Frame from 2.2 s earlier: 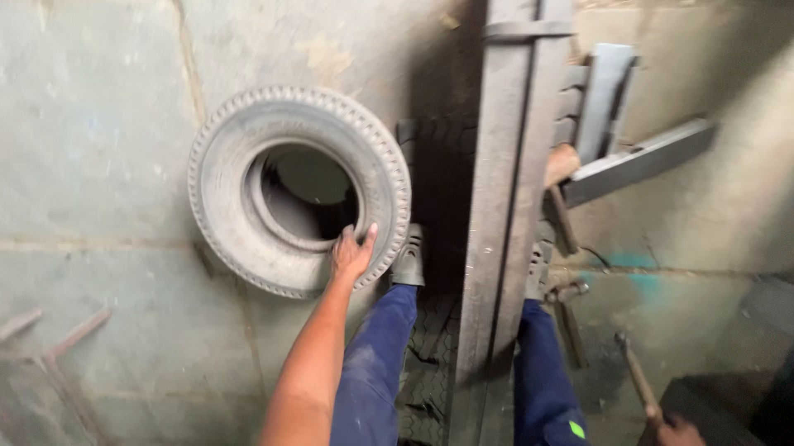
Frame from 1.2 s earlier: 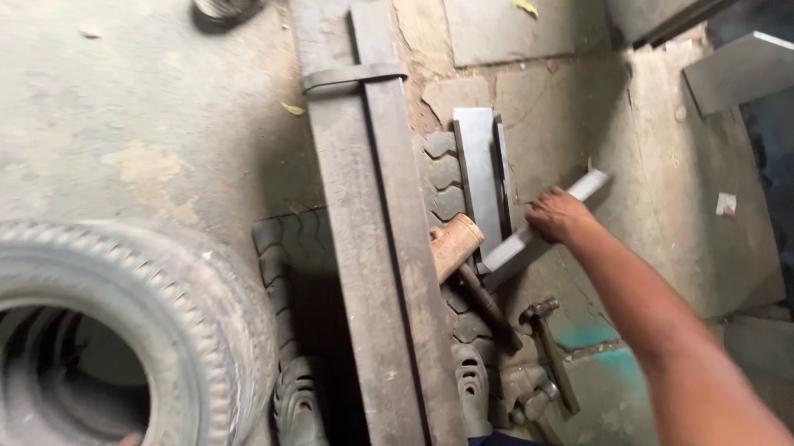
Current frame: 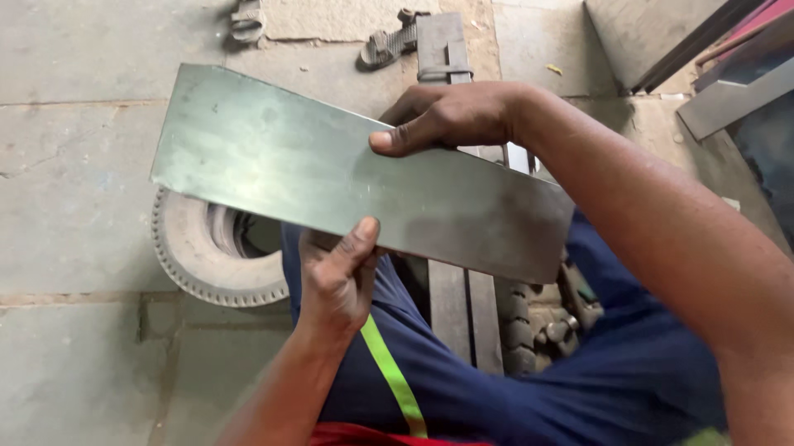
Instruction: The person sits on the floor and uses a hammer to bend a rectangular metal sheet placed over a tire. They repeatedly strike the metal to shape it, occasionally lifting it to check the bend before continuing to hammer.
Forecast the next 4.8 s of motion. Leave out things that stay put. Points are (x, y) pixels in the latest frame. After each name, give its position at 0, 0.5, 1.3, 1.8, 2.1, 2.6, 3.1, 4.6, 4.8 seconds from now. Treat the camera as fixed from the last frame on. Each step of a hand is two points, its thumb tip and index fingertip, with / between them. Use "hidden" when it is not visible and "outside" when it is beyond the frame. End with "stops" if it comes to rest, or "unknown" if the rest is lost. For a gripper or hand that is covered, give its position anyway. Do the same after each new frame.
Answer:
folded rectangular metal sheet: (360, 173) (420, 182) (400, 222) stops
large ball-peen hammer: (560, 334) (560, 334) (560, 334) (560, 334) (560, 334) (560, 334) (560, 334) (682, 383) (665, 314)
flat dark steel chisel: hidden hidden hidden (491, 274) (493, 275) (497, 275) (657, 276) (468, 188) (476, 187)
left hand: (363, 219)/(364, 186) (380, 202)/(397, 194) (426, 259)/(423, 272) (461, 297)/(450, 298) (453, 301)/(439, 300) (476, 307)/(465, 308) (585, 287)/(574, 261) (437, 175)/(450, 178) (455, 188)/(453, 181)
right hand: (380, 145)/(388, 154) (442, 216)/(444, 190) (562, 206)/(570, 197) (497, 331)/(515, 310) (491, 321)/(505, 308) (486, 305)/(493, 298) (623, 300)/(624, 289) (666, 417)/(649, 411) (669, 336)/(649, 340)

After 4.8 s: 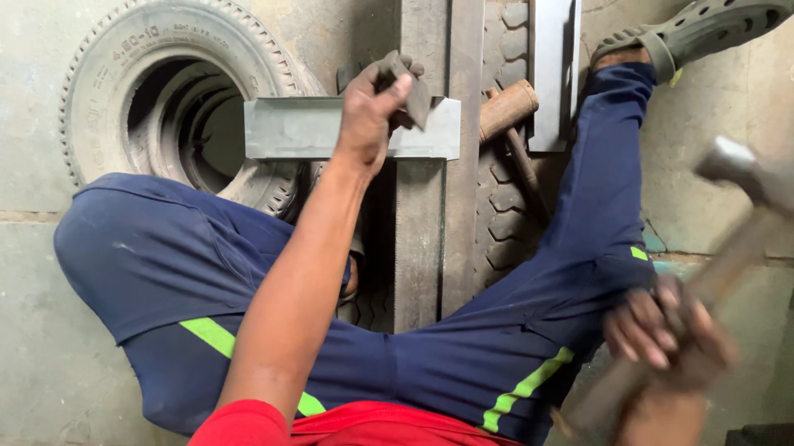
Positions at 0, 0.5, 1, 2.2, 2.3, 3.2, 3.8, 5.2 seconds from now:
large ball-peen hammer: (701, 291) (560, 207) (555, 211) (553, 209) (553, 209) (618, 196) (566, 210) (541, 128)
flat dark steel chisel: (411, 94) (423, 106) (432, 115) (429, 119) (428, 120) (423, 125) (422, 124) (397, 128)
left hand: (408, 79)/(412, 63) (428, 130)/(419, 93) (435, 136)/(427, 102) (433, 138)/(427, 105) (433, 137)/(426, 104) (436, 140)/(428, 107) (433, 141)/(429, 104) (435, 142)/(421, 104)
right hand: (699, 311)/(666, 311) (551, 212)/(545, 215) (548, 211)/(543, 216) (546, 208)/(544, 214) (546, 208)/(543, 214) (579, 257)/(578, 240) (539, 244)/(546, 218) (518, 198)/(541, 155)

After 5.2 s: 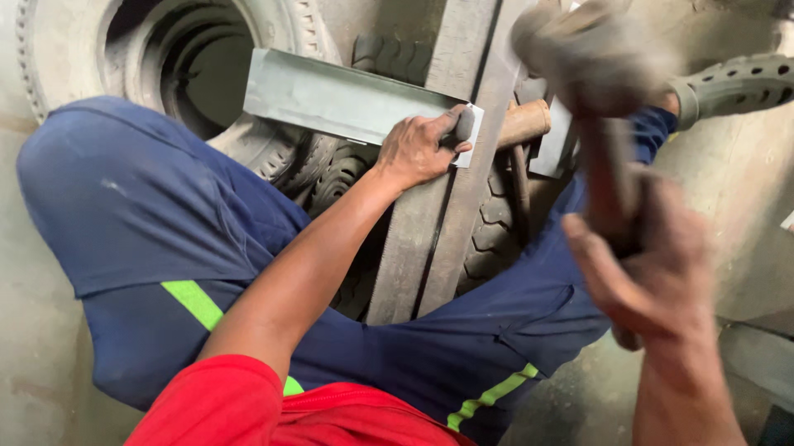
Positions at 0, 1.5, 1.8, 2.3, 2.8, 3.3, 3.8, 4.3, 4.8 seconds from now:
folded rectangular metal sheet: (361, 107) (361, 107) (382, 113) (397, 107) (393, 103) (383, 96) (365, 110) (375, 94) (397, 90)
large ball-peen hammer: (605, 161) (472, 229) stops
wooden mallet: (522, 124) (520, 125) (512, 110) (684, 145) (621, 123) (564, 124) (582, 207) (562, 144) (577, 103)
flat dark steel chisel: (463, 125) (470, 120) (472, 116) (489, 109) (481, 100) (487, 98) (480, 98) (474, 98) (489, 89)
left hand: (470, 144)/(465, 102) (464, 123)/(458, 104) (477, 117)/(471, 99) (494, 104)/(478, 94) (492, 99)/(474, 90) (487, 98)/(472, 91) (468, 120)/(456, 119) (476, 93)/(463, 83) (497, 90)/(483, 79)
right hand: (578, 226)/(610, 189) (515, 186)/(535, 183) (512, 172)/(519, 181) (610, 208)/(601, 200) (569, 203)/(571, 194) (550, 207)/(559, 195) (560, 209)/(555, 198) (528, 215)/(524, 211) (542, 190)/(544, 183)

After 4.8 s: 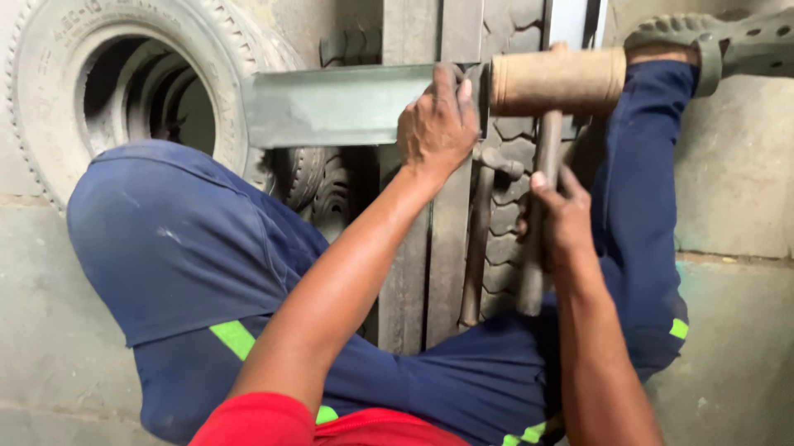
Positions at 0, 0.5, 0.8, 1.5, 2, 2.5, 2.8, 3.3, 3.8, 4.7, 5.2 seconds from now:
folded rectangular metal sheet: (365, 107) (366, 105) (363, 98) (358, 105) (387, 91) (373, 105) (369, 107) (375, 111) (349, 120) (291, 127) (291, 127)
large ball-peen hammer: (480, 223) (480, 223) (480, 223) (480, 223) (480, 223) (480, 223) (480, 223) (480, 223) (480, 223) (480, 223) (480, 205)
wooden mallet: (557, 82) (619, 70) (556, 97) (639, 120) (639, 120) (556, 141) (569, 139) (578, 107) (600, 100) hidden hidden
flat dark steel chisel: (459, 84) (466, 85) (455, 75) (453, 86) (480, 117) (465, 99) (461, 99) (473, 102) (457, 113) (391, 114) (384, 115)
left hand: (468, 84)/(451, 74) (468, 82)/(454, 78) (462, 74)/(445, 65) (463, 96)/(450, 69) (478, 167)/(471, 91) (485, 142)/(457, 78) (482, 142)/(454, 78) (491, 150)/(453, 82) (464, 159)/(431, 92) (403, 125)/(380, 105) (395, 119)/(384, 124)
right hand: (542, 179)/(544, 168) (558, 172)/(565, 159) (537, 194)/(543, 175) (590, 193)/(578, 188) (591, 196)/(583, 185) (548, 226)/(540, 216) (546, 218)/(536, 213) (556, 194)/(554, 185) (590, 181)/(585, 174) (661, 203)/(677, 190) (479, 184)/(483, 189)

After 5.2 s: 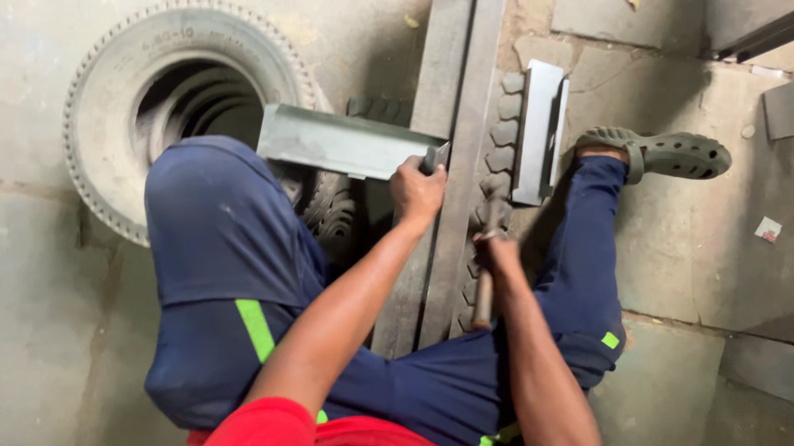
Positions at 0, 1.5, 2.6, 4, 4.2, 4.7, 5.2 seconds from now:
large ball-peen hammer: (489, 245) (541, 96) (490, 166) (554, 296) (550, 293) (526, 134) (490, 159)
flat dark steel chisel: (433, 159) (447, 163) (448, 166) (439, 155) (437, 158) (442, 167) (443, 164)
left hand: (442, 163)/(430, 165) (457, 174)/(444, 179) (459, 172)/(443, 176) (451, 168)/(434, 154) (448, 166)/(434, 166) (452, 174)/(436, 180) (453, 173)/(439, 178)
right hand: (479, 236)/(479, 242) (532, 164)/(566, 151) (496, 200)/(522, 177) (544, 296)/(542, 303) (539, 293)/(540, 298) (506, 197)/(533, 180) (489, 201)/(515, 179)

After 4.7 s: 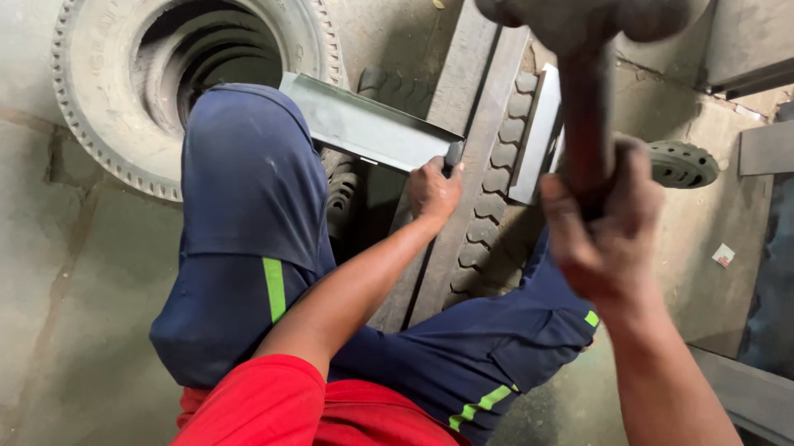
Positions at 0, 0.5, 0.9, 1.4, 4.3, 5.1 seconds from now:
large ball-peen hammer: (587, 130) (534, 150) (613, 98) (592, 201) (499, 223) (499, 223)
flat dark steel chisel: (453, 156) (454, 153) (451, 155) (443, 142) (481, 163) (455, 151)
left hand: (461, 164)/(445, 168) (462, 163)/(448, 166) (460, 167)/(444, 170) (449, 147)/(434, 150) (483, 130)/(475, 140) (463, 151)/(448, 156)
right hand: (543, 190)/(570, 177) (520, 192)/(543, 174) (568, 163)/(608, 161) (577, 227)/(586, 219) (635, 320)/(648, 322) (537, 195)/(522, 179)

